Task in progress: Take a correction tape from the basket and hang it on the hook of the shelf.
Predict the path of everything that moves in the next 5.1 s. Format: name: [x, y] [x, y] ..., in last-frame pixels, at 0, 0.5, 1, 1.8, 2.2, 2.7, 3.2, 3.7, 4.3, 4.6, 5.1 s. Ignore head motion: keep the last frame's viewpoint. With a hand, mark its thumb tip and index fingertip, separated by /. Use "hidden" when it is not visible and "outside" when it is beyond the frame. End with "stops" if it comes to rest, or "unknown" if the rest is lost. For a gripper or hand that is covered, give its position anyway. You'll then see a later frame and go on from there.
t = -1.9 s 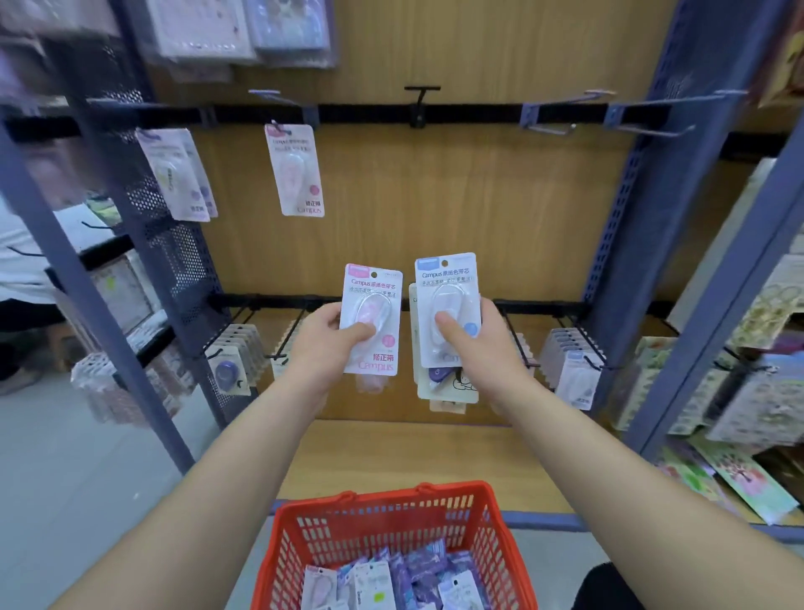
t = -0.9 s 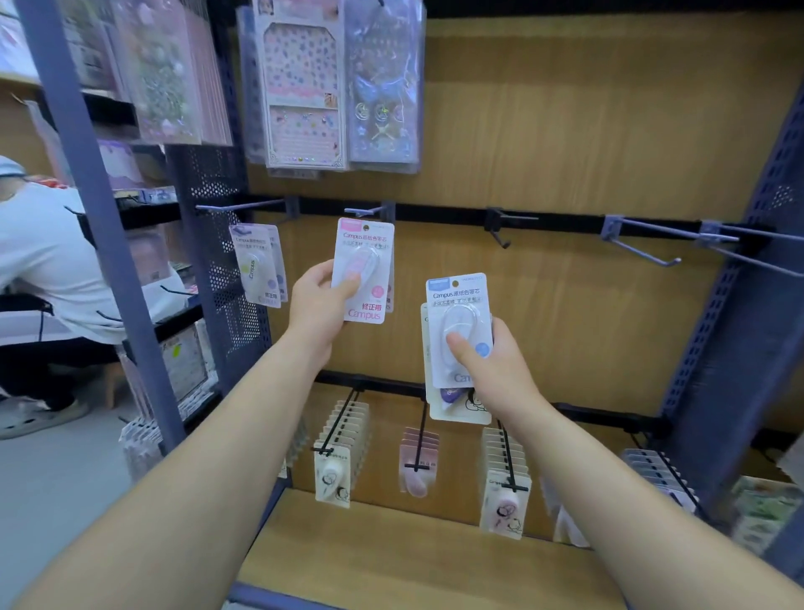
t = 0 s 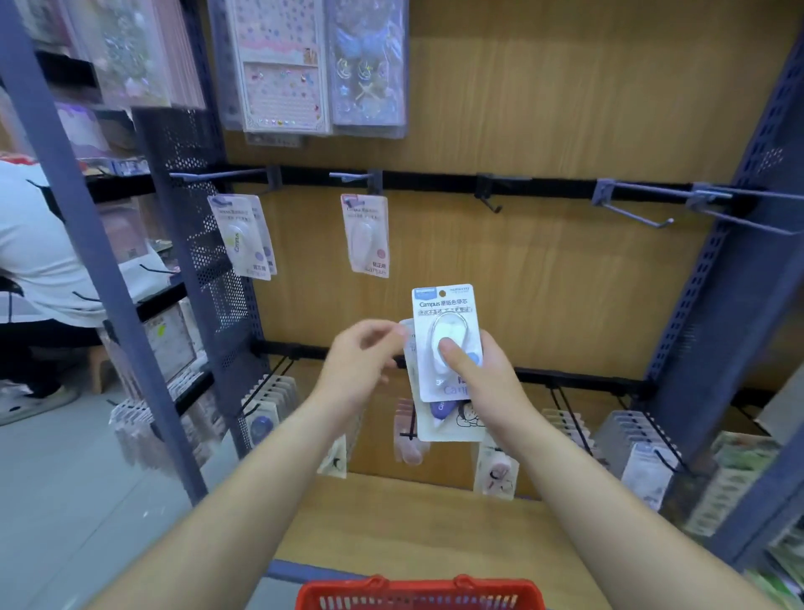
white correction tape pack with blue label: [447, 342] [470, 421] [619, 510] [648, 495] [646, 495] [644, 471] stops
purple correction tape on cartoon card: [448, 413] [507, 490] [745, 602] outside outside [702, 585] [601, 539] [487, 544] [301, 483] [255, 440] [263, 432]
pink correction tape on cartoon card: hidden hidden [681, 549] [685, 554] [681, 548] [642, 514] [528, 513] [378, 532] [235, 510] [177, 511] [185, 507]
left hand: [405, 331]/[404, 331] [466, 437]/[468, 432] [626, 525]/[612, 507] [657, 507]/[640, 490] [655, 505]/[638, 490] [657, 536]/[662, 543] [555, 545]/[546, 519] [386, 557]/[383, 537] [242, 525]/[244, 511] [181, 526]/[186, 509] [183, 513]/[189, 504]
right hand: [440, 340]/[440, 337] [522, 425]/[509, 428] [738, 546]/[725, 561] [740, 558]/[740, 559] [736, 557]/[737, 554] [694, 540]/[692, 529] [604, 542]/[605, 517] [491, 540]/[494, 537] [306, 480]/[310, 474] [255, 442]/[264, 436] [262, 430]/[273, 437]

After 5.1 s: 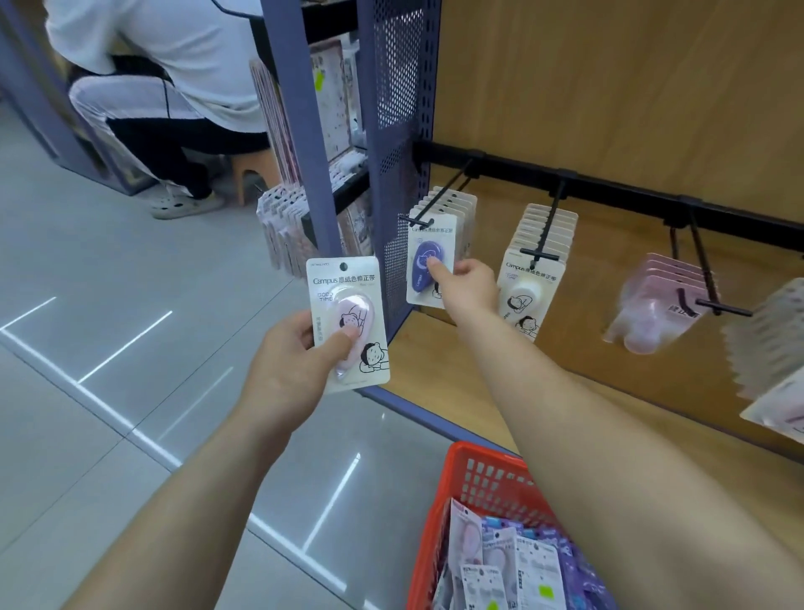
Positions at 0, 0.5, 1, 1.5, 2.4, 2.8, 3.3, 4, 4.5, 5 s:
pink correction tape on cartoon card: [348, 323] [495, 349] [776, 450] outside outside stops
yellow-label correction tape pack: [539, 576] [539, 576] [539, 576] [539, 576] [539, 576] [539, 576] [536, 592] [531, 594] [542, 587] outside
white correction tape pack with price sticker: [485, 589] [485, 589] [485, 589] [485, 589] [485, 589] [485, 589] outside outside outside outside
left hand: [351, 329]/[357, 319] [497, 365]/[492, 346] [774, 471]/[781, 450] outside [598, 591]/[573, 562] [518, 608]/[485, 548] [479, 603]/[469, 552] [493, 595]/[485, 577] [495, 579]/[491, 568] [540, 591]/[539, 575]
right hand: [434, 255]/[446, 269] [563, 407]/[578, 403] outside outside outside outside/[569, 583] outside/[550, 565] outside/[542, 570] outside/[552, 579] outside

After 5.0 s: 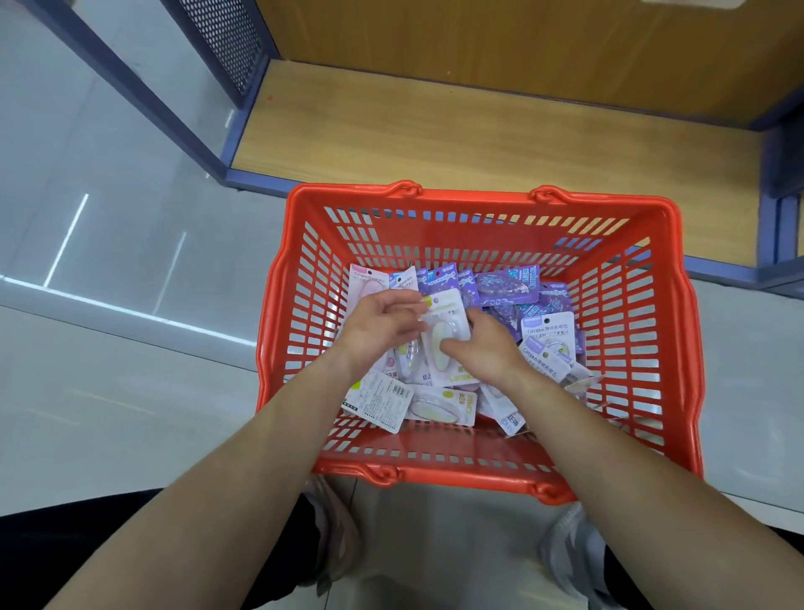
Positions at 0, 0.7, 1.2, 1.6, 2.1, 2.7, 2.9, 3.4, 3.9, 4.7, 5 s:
yellow-label correction tape pack: [446, 335] [464, 327] [460, 331] [472, 311] [465, 323] [486, 274] [553, 210] outside outside outside outside
white correction tape pack with blue label: hidden hidden hidden hidden hidden hidden [464, 173] [636, 188] [787, 165] outside [738, 21]
yellow-label correction tape pack: [379, 400] [389, 406] [397, 405] [408, 317] [418, 333] [410, 295] [438, 305] hidden hidden hidden hidden
left hand: [418, 314]/[421, 301] [381, 399]/[368, 341] [380, 408]/[385, 396] [370, 301]/[372, 305] [398, 313]/[386, 314] [376, 259]/[352, 196] [360, 205]/[382, 151] [632, 198]/[637, 113] outside/[801, 70] outside [800, 22]/outside
right hand: [442, 342]/[447, 329] [462, 332]/[468, 308] [461, 340]/[461, 311] [471, 316]/[472, 293] [465, 327]/[466, 302] [495, 273]/[470, 258] [561, 217]/[525, 198] outside/[775, 167] outside outside outside

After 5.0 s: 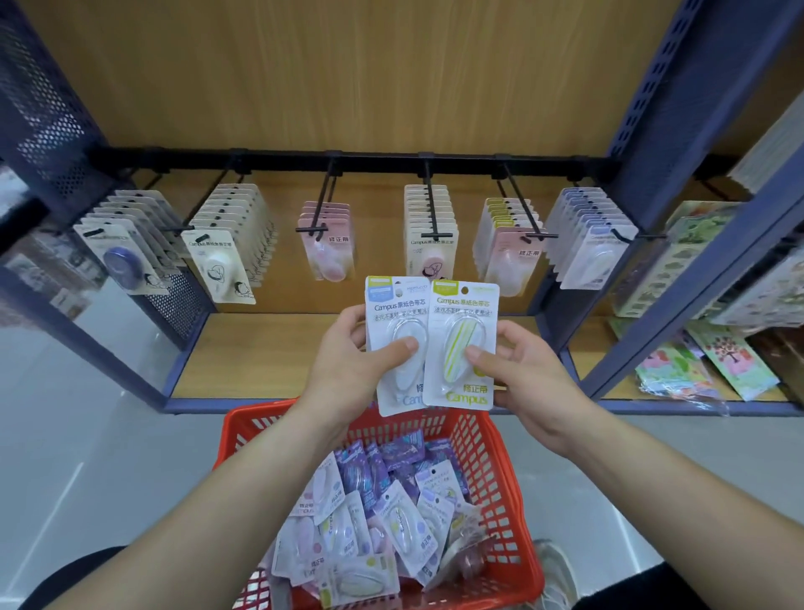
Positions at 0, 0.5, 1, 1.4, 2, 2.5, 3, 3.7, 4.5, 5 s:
correction tape in all-pink pack: [511, 264] [511, 264] [511, 264] [511, 264] [508, 263] [525, 282] [352, 308] [325, 280] [330, 261] [331, 262]
yellow-label correction tape pack: [461, 343] [420, 346] [413, 331] [438, 327] [433, 333] [419, 328] [276, 339] [243, 341] [264, 329] [416, 315]
white correction tape pack with blue label: [397, 345] [358, 346] [370, 313] [402, 306] [399, 307] [386, 301] [232, 314] [195, 317] [219, 307] [378, 300]
left hand: [411, 346]/[390, 314] [371, 346]/[352, 319] [407, 329]/[388, 303] [439, 331]/[415, 300] [435, 337]/[414, 306] [422, 333]/[398, 298] [277, 345]/[252, 310] [244, 345]/[217, 313] [263, 331]/[235, 302] [417, 311]/[395, 294]
right hand: [465, 350]/[463, 335] [426, 353]/[424, 343] [418, 339]/[427, 338] [529, 288]/[531, 288] [528, 249]/[539, 231] [537, 254]/[531, 249] [357, 280]/[347, 275] [327, 251]/[320, 245] [334, 236]/[342, 237] [433, 310]/[438, 311]

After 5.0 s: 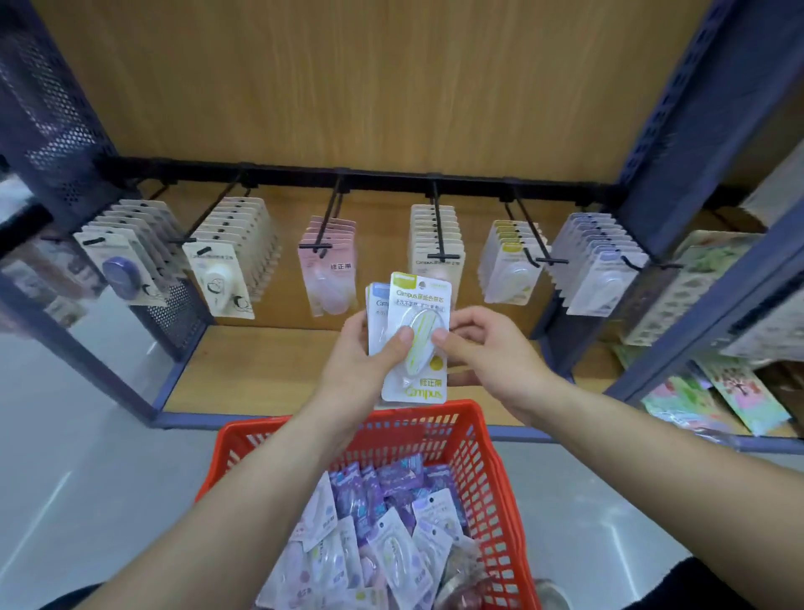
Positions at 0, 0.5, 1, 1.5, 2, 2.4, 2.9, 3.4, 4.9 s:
yellow-label correction tape pack: [417, 338] [516, 317] [531, 305] [528, 279] [528, 279] [528, 279] [528, 279] [528, 279] hidden
white correction tape pack with blue label: [378, 321] [455, 329] [460, 321] [509, 332] [610, 314] [619, 310] [610, 304] [602, 289] [602, 289]
yellow-label correction tape pack: hidden [477, 378] [503, 361] [529, 344] [643, 382] [634, 399] [621, 398] [598, 380] [517, 297]
left hand: [419, 335]/[396, 315] [473, 324]/[456, 313] [476, 319]/[463, 302] [524, 326]/[522, 317] [619, 310]/[610, 302] [628, 305]/[620, 299] [622, 297]/[609, 292] [578, 315]/[554, 300] [385, 399]/[379, 379]
right hand: [435, 333]/[440, 335] [528, 314]/[532, 311] [542, 300]/[546, 293] [549, 318]/[541, 315] [670, 369]/[669, 357] [663, 383]/[660, 375] [648, 382]/[650, 372] [626, 365]/[629, 358] [459, 374]/[483, 372]

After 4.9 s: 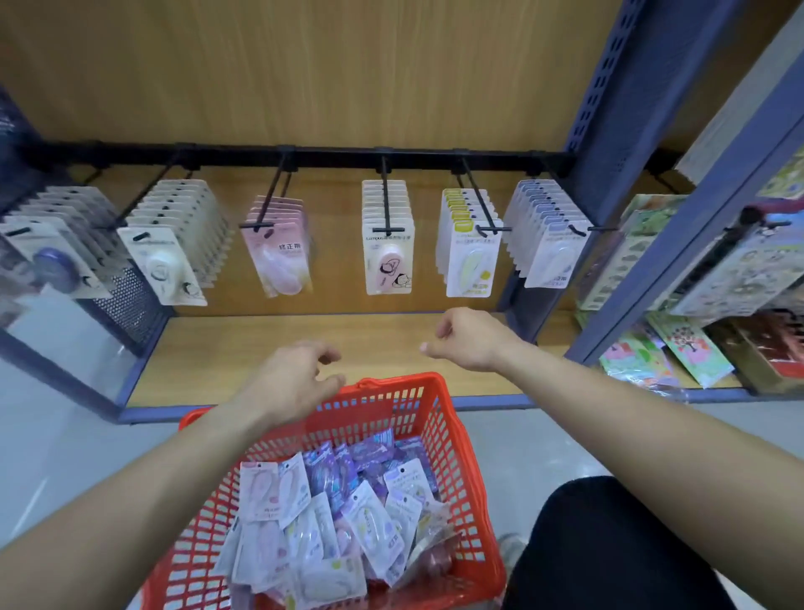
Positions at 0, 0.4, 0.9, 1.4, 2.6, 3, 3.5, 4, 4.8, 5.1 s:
white correction tape pack with pink label: [259, 491] [259, 491] [259, 491] [275, 484] [323, 490] [328, 492] [316, 488] hidden hidden hidden
white correction tape pack with blue label: [294, 488] [294, 488] [294, 488] [313, 488] [339, 475] [359, 488] [328, 466] hidden hidden hidden
purple-label correction tape pack: [372, 526] [372, 526] [372, 526] [372, 526] [372, 526] [372, 526] [372, 526] [333, 513] [320, 528] [304, 485]
purple-label correction tape pack: [401, 522] [401, 522] [401, 522] [401, 522] [401, 522] [401, 522] [401, 522] [401, 522] [382, 532] [367, 485]
left hand: [344, 374]/[338, 355] [283, 518]/[272, 482] [309, 504]/[291, 472] [300, 504]/[268, 479] [331, 496]/[312, 469] [348, 501]/[324, 473] [327, 480]/[318, 469] [331, 487]/[318, 483] [333, 539]/[310, 495] [321, 489]/[295, 451]
right hand: [416, 345]/[439, 342] [363, 454]/[378, 447] [328, 470]/[343, 451] [307, 481]/[325, 469] [348, 475]/[338, 476] [367, 502]/[368, 475] [375, 507]/[370, 485] [354, 482]/[349, 475] [388, 513]/[386, 499] [369, 458]/[368, 455]

